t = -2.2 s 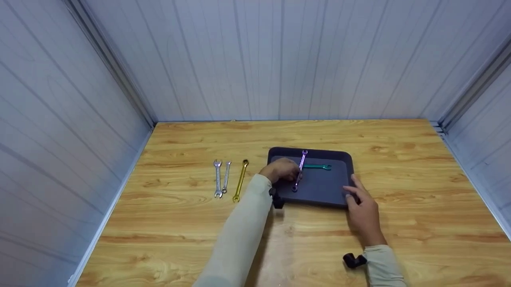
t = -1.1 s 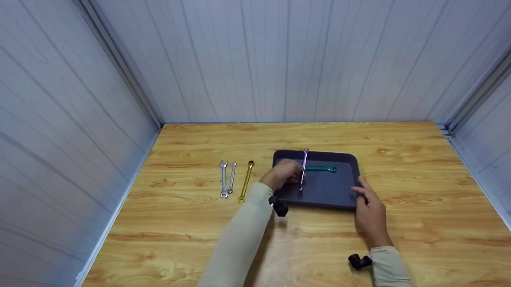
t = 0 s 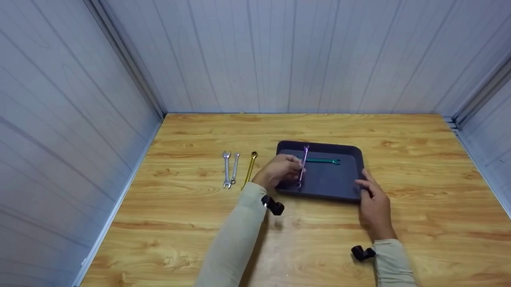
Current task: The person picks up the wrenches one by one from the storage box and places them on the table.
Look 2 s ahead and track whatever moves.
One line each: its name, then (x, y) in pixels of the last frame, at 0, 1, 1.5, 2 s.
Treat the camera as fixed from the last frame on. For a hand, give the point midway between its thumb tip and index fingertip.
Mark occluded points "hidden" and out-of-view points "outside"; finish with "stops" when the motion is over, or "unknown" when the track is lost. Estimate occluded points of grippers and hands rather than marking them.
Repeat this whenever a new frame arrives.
purple wrench: (303, 166) (301, 161) (293, 160) (288, 153)
left hand: (300, 164) (298, 160) (290, 156) (285, 149)

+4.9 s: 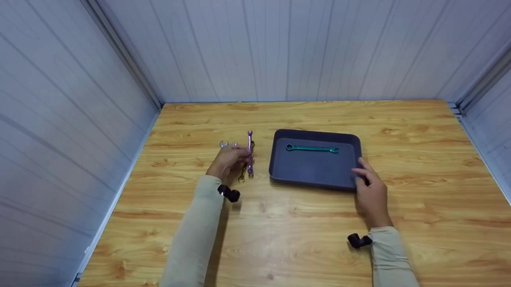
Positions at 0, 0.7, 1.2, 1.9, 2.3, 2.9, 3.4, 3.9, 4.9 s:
purple wrench: (250, 151) (254, 152) (257, 156) (258, 156) (258, 159) (259, 159) (263, 162) stops
left hand: (248, 150) (252, 152) (254, 154) (255, 154) (255, 155) (255, 154) (255, 155) (255, 153) (262, 141)

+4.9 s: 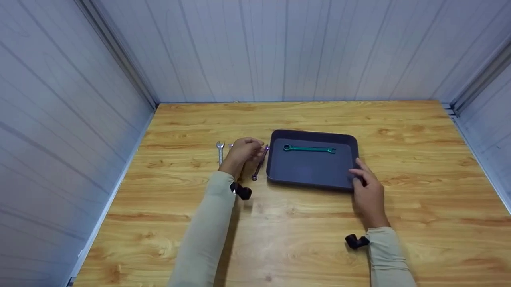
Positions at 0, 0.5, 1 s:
left hand: (260, 142) (270, 136) (283, 138)

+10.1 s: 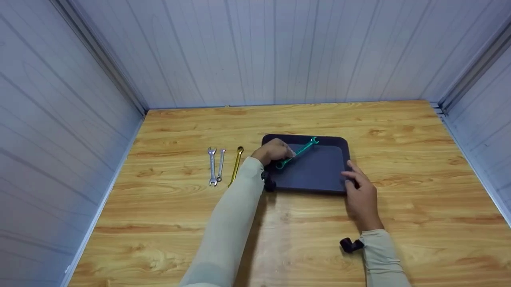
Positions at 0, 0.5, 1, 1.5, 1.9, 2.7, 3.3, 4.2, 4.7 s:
green wrench: (297, 154) (296, 152) (295, 150) (292, 149) (292, 148) (281, 151) (275, 153) (250, 159) (235, 161)
left hand: (290, 155) (290, 153) (289, 151) (287, 153) (287, 151) (277, 156) (270, 157) (246, 165) (232, 165)

